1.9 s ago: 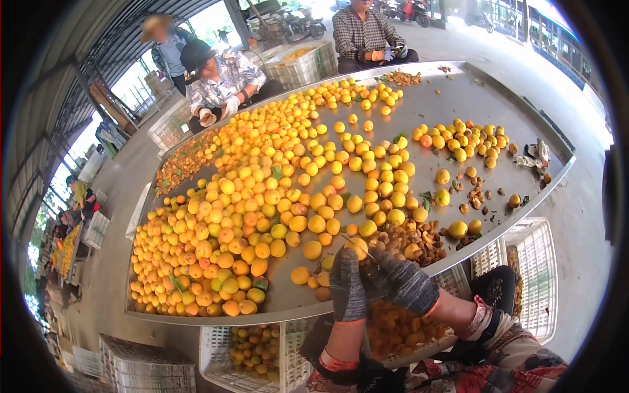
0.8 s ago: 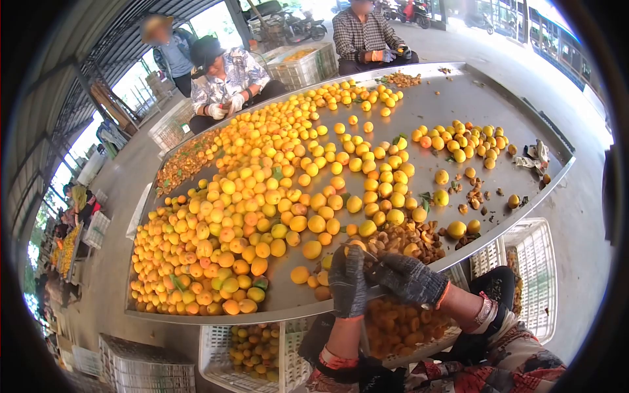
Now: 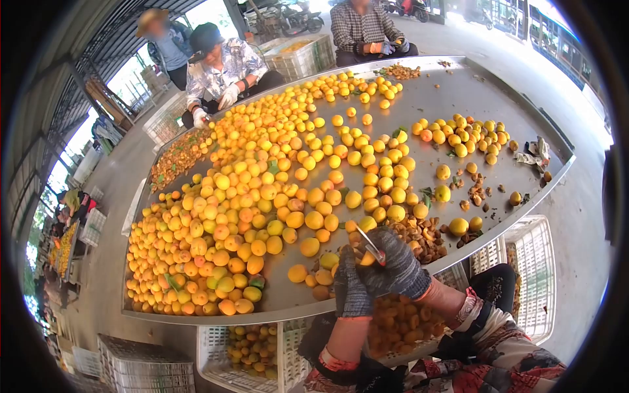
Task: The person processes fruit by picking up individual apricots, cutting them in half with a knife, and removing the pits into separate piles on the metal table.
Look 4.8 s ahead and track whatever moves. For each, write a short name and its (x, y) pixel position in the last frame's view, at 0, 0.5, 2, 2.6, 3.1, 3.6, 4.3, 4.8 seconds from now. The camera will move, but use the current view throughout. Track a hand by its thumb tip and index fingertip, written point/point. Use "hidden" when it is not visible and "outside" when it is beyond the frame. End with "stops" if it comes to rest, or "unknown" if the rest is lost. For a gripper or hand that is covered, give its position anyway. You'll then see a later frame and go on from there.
curved knife: (374, 250) (405, 232) (432, 206) (397, 211) (409, 217) (386, 255) (345, 260) (349, 253)
yellow-orange apricot: (364, 255) (345, 251) (365, 260) (368, 263) (361, 260) (375, 258) hidden hidden
yellow-orange apricot: hidden hidden (339, 272) (339, 272) (339, 272) (339, 272) (339, 272) (332, 261)
left hand: (347, 250)/(359, 247) (330, 250)/(346, 237) (367, 254)/(361, 247) (368, 261)/(358, 249) (346, 244)/(359, 244) (356, 249)/(373, 249) (294, 268)/(306, 260) (330, 266)/(322, 252)
right hand: (362, 275)/(365, 240) (399, 243)/(389, 245) (405, 207)/(403, 196) (369, 229)/(367, 217) (379, 225)/(376, 215) (383, 274)/(380, 256) (351, 274)/(347, 260) (341, 274)/(342, 258)

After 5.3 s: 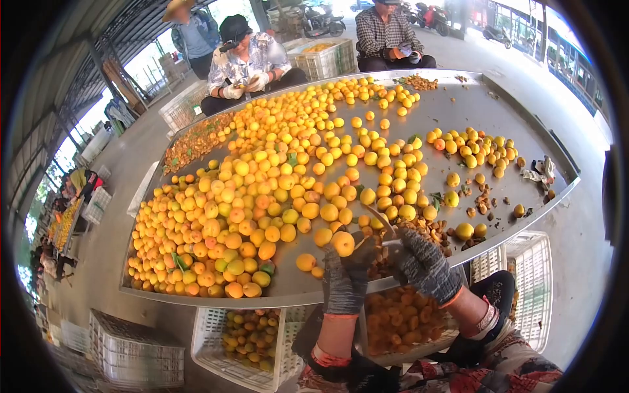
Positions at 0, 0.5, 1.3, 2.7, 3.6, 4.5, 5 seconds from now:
curved knife: (391, 239) (368, 250) (380, 241) (376, 252) (390, 244) (386, 243) (422, 233)
yellow-orange apricot: (342, 244) (352, 238) (363, 241) (361, 245) (381, 254) (377, 253) (406, 248)
left hand: (328, 246)/(347, 233) (340, 247)/(356, 231) (363, 246)/(361, 232) (367, 243)/(365, 237) (374, 246)/(376, 240) (360, 245)/(370, 241) (385, 245)/(373, 227)
right hand: (395, 260)/(389, 238) (370, 270)/(372, 247) (391, 268)/(380, 246) (381, 283)/(373, 255) (381, 275)/(383, 236) (378, 276)/(381, 238) (419, 253)/(405, 241)

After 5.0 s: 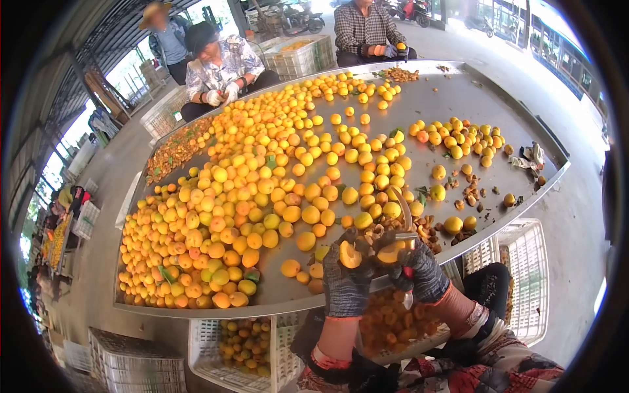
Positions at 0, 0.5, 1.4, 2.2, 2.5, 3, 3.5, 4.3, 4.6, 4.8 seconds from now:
curved knife: (406, 234) (428, 237) (403, 235) (440, 200) (445, 194) (428, 205) (403, 219) (373, 253) (376, 261) (407, 223)
yellow-orange apricot: (389, 252) (409, 256) (376, 248) (365, 249) (371, 257) (368, 257) (368, 262) hidden hidden hidden
left hand: (367, 249)/(354, 231) (379, 284)/(382, 267) (381, 259)/(365, 232) (362, 250)/(365, 242) (360, 249)/(369, 241) (352, 249)/(366, 240) (376, 255)/(360, 245) (370, 244)/(368, 238) (355, 246)/(362, 245) (386, 265)/(381, 254)
right hand: (404, 256)/(389, 243) (425, 260)/(412, 240) (392, 248)/(385, 239) (424, 202)/(414, 200) (433, 192)/(419, 182) (405, 211)/(400, 196) (383, 235)/(372, 213) (371, 262)/(363, 243) (377, 266)/(376, 249) (394, 237)/(396, 222)

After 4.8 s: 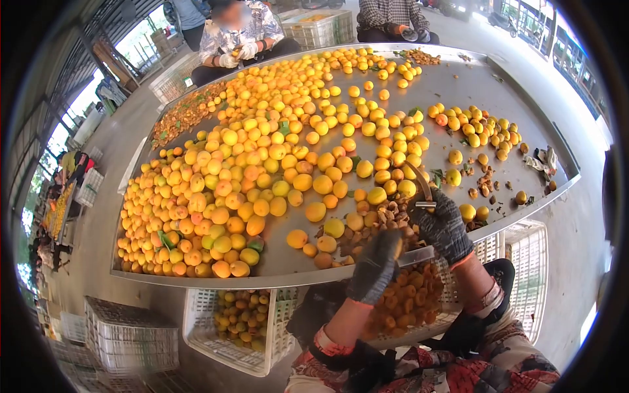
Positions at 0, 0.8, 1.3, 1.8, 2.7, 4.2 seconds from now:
curved knife: (426, 202) (328, 190) (353, 214) (392, 200) (304, 211) (380, 218)
yellow-orange apricot: hidden (323, 195) (318, 224) (362, 229) hidden hidden
yellow-orange apricot: (297, 238) (297, 238) (297, 238) (297, 238) (275, 237) (349, 213)
left hand: (400, 244)/(395, 232) (305, 231)/(316, 225) (313, 230)/(314, 213) (362, 231)/(354, 218) (263, 241)/(257, 235) (349, 219)/(359, 199)
right hand: (411, 215)/(414, 200) (328, 205)/(331, 194) (349, 233)/(344, 206) (398, 210)/(390, 197) (303, 237)/(304, 217) (382, 240)/(380, 212)

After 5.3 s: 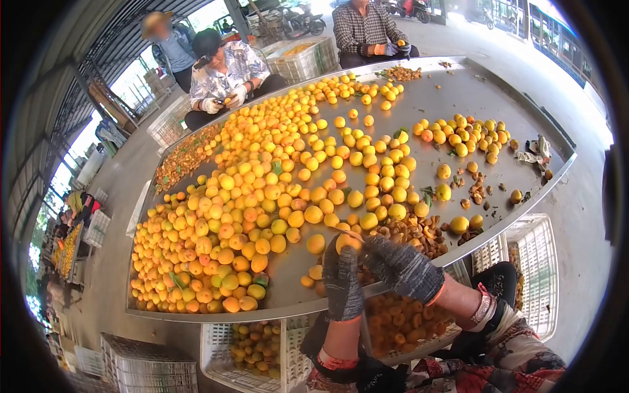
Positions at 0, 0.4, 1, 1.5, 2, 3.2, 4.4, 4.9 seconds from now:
curved knife: (364, 244) (366, 247) (368, 251) (372, 253) (390, 238) (433, 249) (426, 247) (427, 217)
yellow-orange apricot: (349, 244) (350, 242) (352, 245) (355, 247) (369, 254) (362, 258) (364, 255) (373, 258)
left hand: (351, 250)/(350, 239) (337, 247)/(350, 238) (350, 248)/(352, 241) (356, 249)/(356, 243) (358, 253)/(364, 247) (346, 251)/(360, 243) (347, 243)/(362, 238) (356, 243)/(375, 242)
right hand: (374, 272)/(364, 247) (374, 270)/(368, 247) (377, 279)/(368, 248) (374, 287)/(367, 253) (388, 264)/(384, 233) (428, 265)/(418, 250) (414, 260)/(413, 242) (416, 229)/(413, 212)

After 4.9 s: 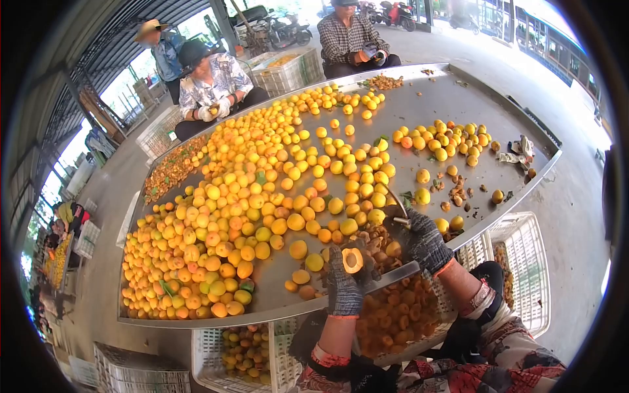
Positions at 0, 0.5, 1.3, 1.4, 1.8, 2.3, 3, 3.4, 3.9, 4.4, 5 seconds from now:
curved knife: (403, 219) (421, 201) (379, 203) (392, 203) (375, 226) (366, 258) (365, 214) (279, 226) (291, 246) (342, 258) (337, 267)
yellow-orange apricot: (278, 226) (278, 226) (278, 226) (278, 226) (278, 226) (278, 226) (278, 226) (277, 227) (277, 251) (299, 258) (314, 254)
left hand: (334, 247)/(353, 245) (351, 247)/(358, 245) (372, 259)/(358, 246) (353, 245)/(350, 241) (326, 245)/(343, 244) (351, 254)/(356, 256) (371, 276)/(362, 264) (279, 268)/(292, 260) (272, 266)/(270, 257) (287, 268)/(295, 249) (301, 265)/(312, 245)
right hand: (393, 231)/(390, 216) (399, 209)/(393, 195) (357, 219)/(356, 210) (364, 210)/(368, 206) (366, 233)/(360, 222) (367, 281)/(354, 256) (362, 221)/(361, 210) (286, 232)/(275, 218) (282, 263)/(279, 237) (356, 271)/(348, 246) (341, 286)/(340, 262)

